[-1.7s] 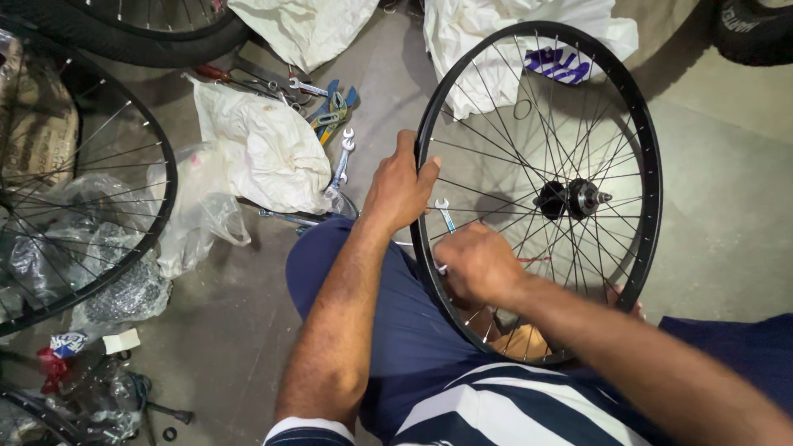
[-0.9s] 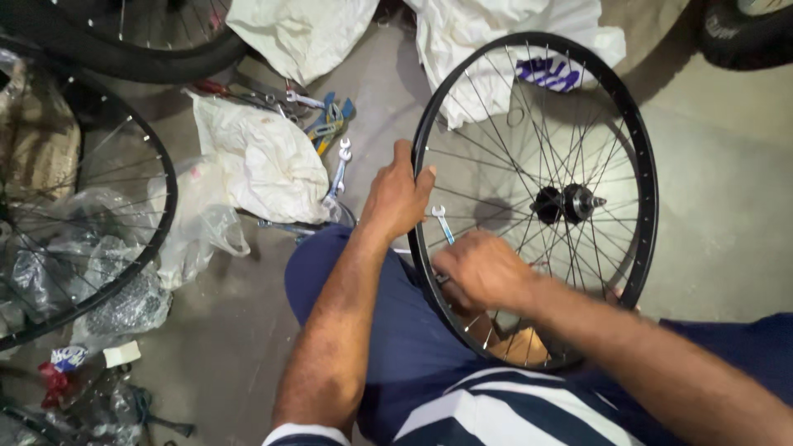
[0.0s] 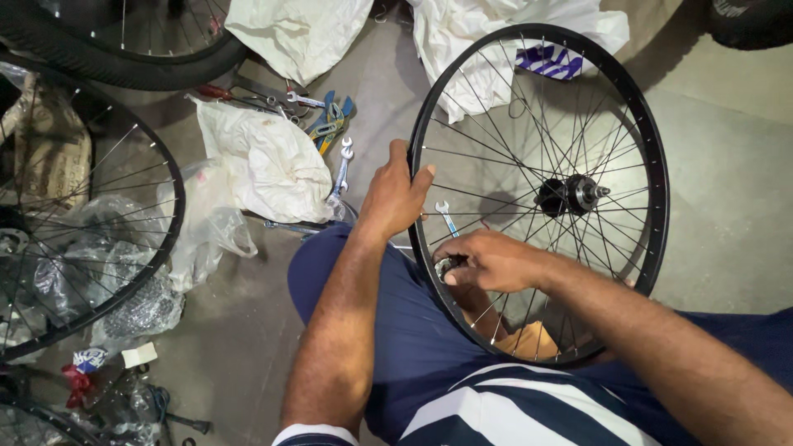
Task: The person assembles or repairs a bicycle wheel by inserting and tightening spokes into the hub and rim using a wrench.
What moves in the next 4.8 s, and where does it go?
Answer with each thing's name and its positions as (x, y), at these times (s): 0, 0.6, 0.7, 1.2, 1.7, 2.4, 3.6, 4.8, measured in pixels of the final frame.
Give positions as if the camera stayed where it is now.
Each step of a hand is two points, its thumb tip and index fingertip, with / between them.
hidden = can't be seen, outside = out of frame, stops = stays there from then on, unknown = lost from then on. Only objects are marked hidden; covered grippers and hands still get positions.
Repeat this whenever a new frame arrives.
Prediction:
small round silver spoke wrench: (447, 268) (471, 311) (467, 306) (452, 249) (444, 262) (440, 265) (439, 263) (459, 277)
left hand: (431, 167)/(409, 157) (429, 173)/(413, 135) (425, 172)/(409, 144) (426, 177)/(405, 188) (426, 186)/(407, 186) (424, 176)/(406, 191) (424, 175)/(400, 187) (411, 154)/(400, 147)
right hand: (450, 284)/(438, 259) (461, 310)/(466, 310) (466, 309)/(468, 306) (458, 266)/(453, 250) (446, 282)/(430, 246) (446, 282)/(445, 270) (439, 273)/(429, 255) (469, 295)/(458, 276)

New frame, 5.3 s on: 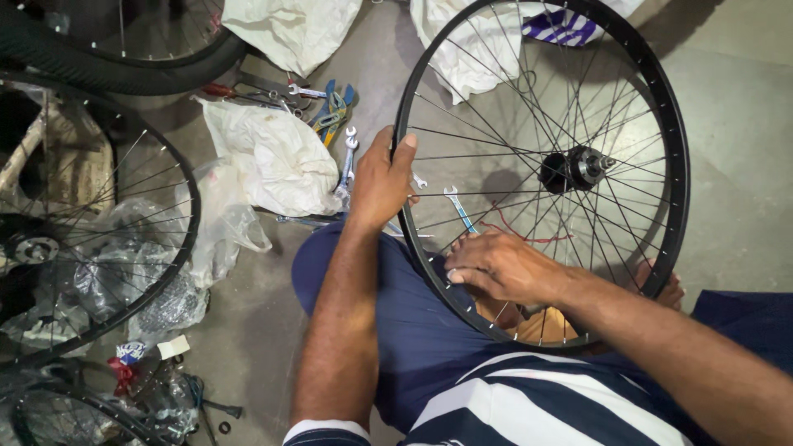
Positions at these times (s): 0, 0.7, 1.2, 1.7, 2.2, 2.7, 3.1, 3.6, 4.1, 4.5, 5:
black spoked bicycle wheel without tire: (551, 170) (551, 170) (593, 166) (612, 143) (611, 163) (556, 199) (561, 191) (542, 176) (556, 178) (553, 180) (549, 181)
small round silver spoke wrench: (455, 271) (464, 275) (484, 250) (470, 238) (456, 226) (441, 212) (453, 212) (494, 201) (461, 233) (452, 240) (451, 240)
left hand: (414, 138)/(405, 130) (417, 137)/(407, 127) (439, 147)/(431, 144) (479, 131)/(477, 116) (435, 128)/(428, 132) (454, 236)/(433, 189) (457, 246)/(438, 193) (406, 191)/(397, 173) (414, 157)/(407, 156) (415, 152)/(405, 160) (420, 152)/(408, 159)
right hand: (454, 280)/(451, 270) (471, 281)/(458, 270) (503, 251)/(494, 248) (497, 248)/(496, 244) (493, 226)/(489, 217) (467, 214)/(453, 223) (448, 220)/(444, 219) (480, 207)/(497, 206) (459, 256)/(464, 236) (453, 259)/(451, 242) (456, 261)/(452, 243)

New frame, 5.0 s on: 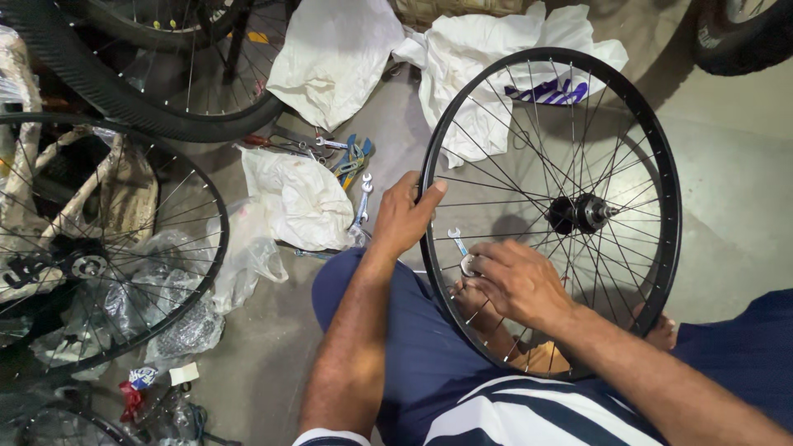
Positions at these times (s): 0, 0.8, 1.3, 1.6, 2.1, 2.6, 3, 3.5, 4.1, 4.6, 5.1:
small round silver spoke wrench: (470, 265) (456, 272) stops
right hand: (474, 285)/(471, 267) (460, 293)/(453, 276) (455, 278)/(463, 258) (462, 285)/(450, 273) (456, 282)/(458, 269) (466, 288)/(465, 277) (458, 293)/(456, 278) (461, 280)/(459, 266) (460, 291)/(470, 274) (465, 286)/(462, 271) (463, 291)/(455, 271)

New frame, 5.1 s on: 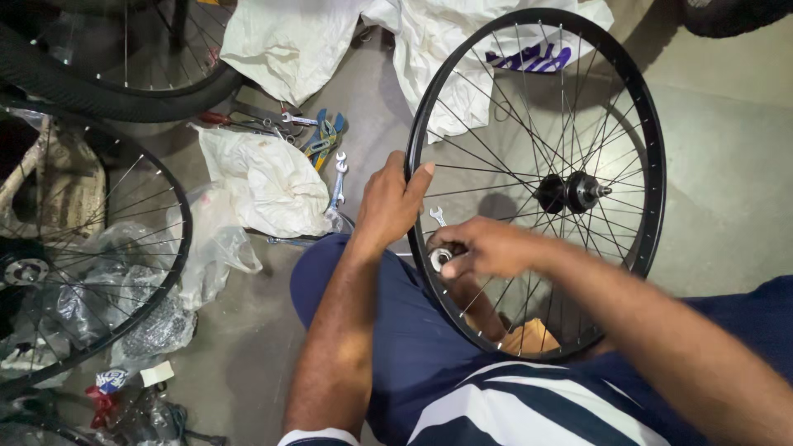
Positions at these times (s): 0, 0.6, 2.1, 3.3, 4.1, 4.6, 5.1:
black spoked bicycle wheel without tire: (545, 188) (544, 194) (548, 193) (551, 204) (544, 212) (548, 194) (548, 199)
small round silver spoke wrench: (441, 259) (441, 260) (440, 263) (441, 266) (446, 293) (463, 278) (439, 267)
left hand: (431, 166)/(411, 179) (430, 169)/(408, 181) (434, 169)/(409, 172) (424, 161)/(410, 177) (431, 158)/(410, 142) (421, 166)/(399, 186) (422, 168)/(397, 189)
right hand: (447, 276)/(439, 255) (445, 286)/(431, 257) (451, 263)/(445, 242) (451, 278)/(444, 255) (449, 310)/(444, 286) (468, 298)/(461, 278) (448, 276)/(444, 269)

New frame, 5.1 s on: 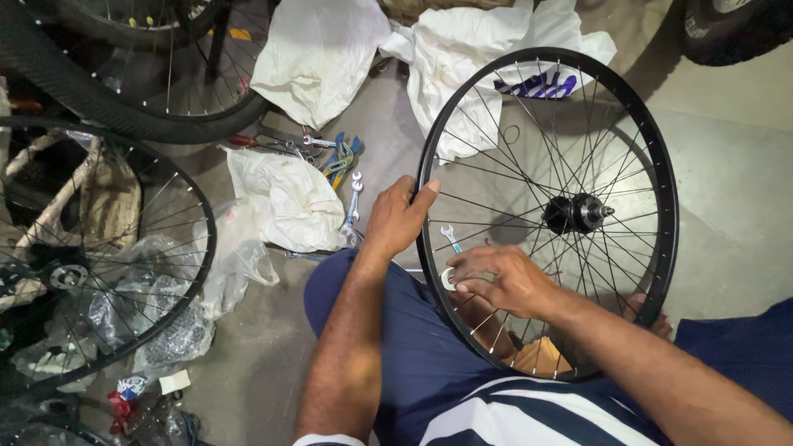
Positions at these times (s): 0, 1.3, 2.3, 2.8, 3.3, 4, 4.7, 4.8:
small round silver spoke wrench: (451, 279) (453, 276) (457, 279) (454, 283) (485, 305) (456, 282) stops
left hand: (434, 185)/(411, 205) (439, 186)/(413, 204) (442, 187)/(417, 199) (443, 189)/(420, 197) (439, 213)/(425, 190) stops
right hand: (461, 287)/(457, 281) (454, 297)/(444, 266) (462, 294)/(471, 269) (458, 292)/(466, 279) (485, 316)/(489, 305) (467, 288)/(455, 268) (461, 292)/(458, 271) (462, 300)/(454, 271)

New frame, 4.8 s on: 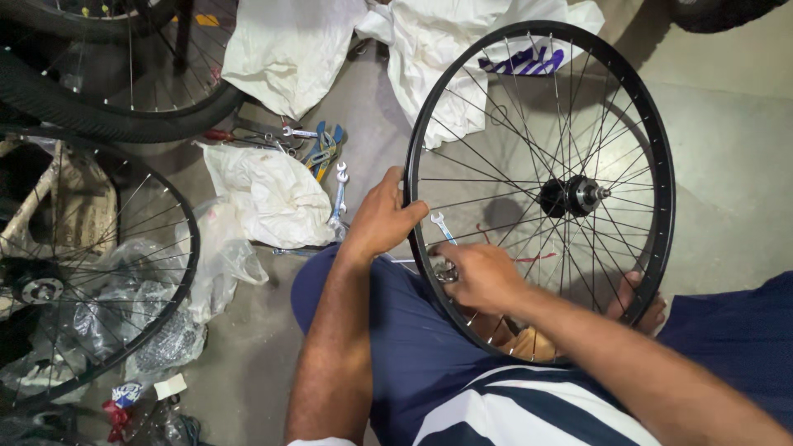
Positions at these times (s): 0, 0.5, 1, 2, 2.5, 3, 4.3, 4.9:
left hand: (422, 206)/(407, 180) (421, 205)/(408, 183) (425, 203)/(409, 179) (427, 202)/(410, 174) (426, 203)/(407, 182) (427, 201)/(409, 177) (429, 186)/(413, 186) (429, 184)/(410, 188)
right hand: (452, 288)/(444, 259) (453, 280)/(448, 271) (450, 285)/(440, 259) (451, 281)/(453, 261) (452, 291)/(457, 272) (451, 284)/(444, 269) (459, 298)/(456, 275) (451, 280)/(441, 261)

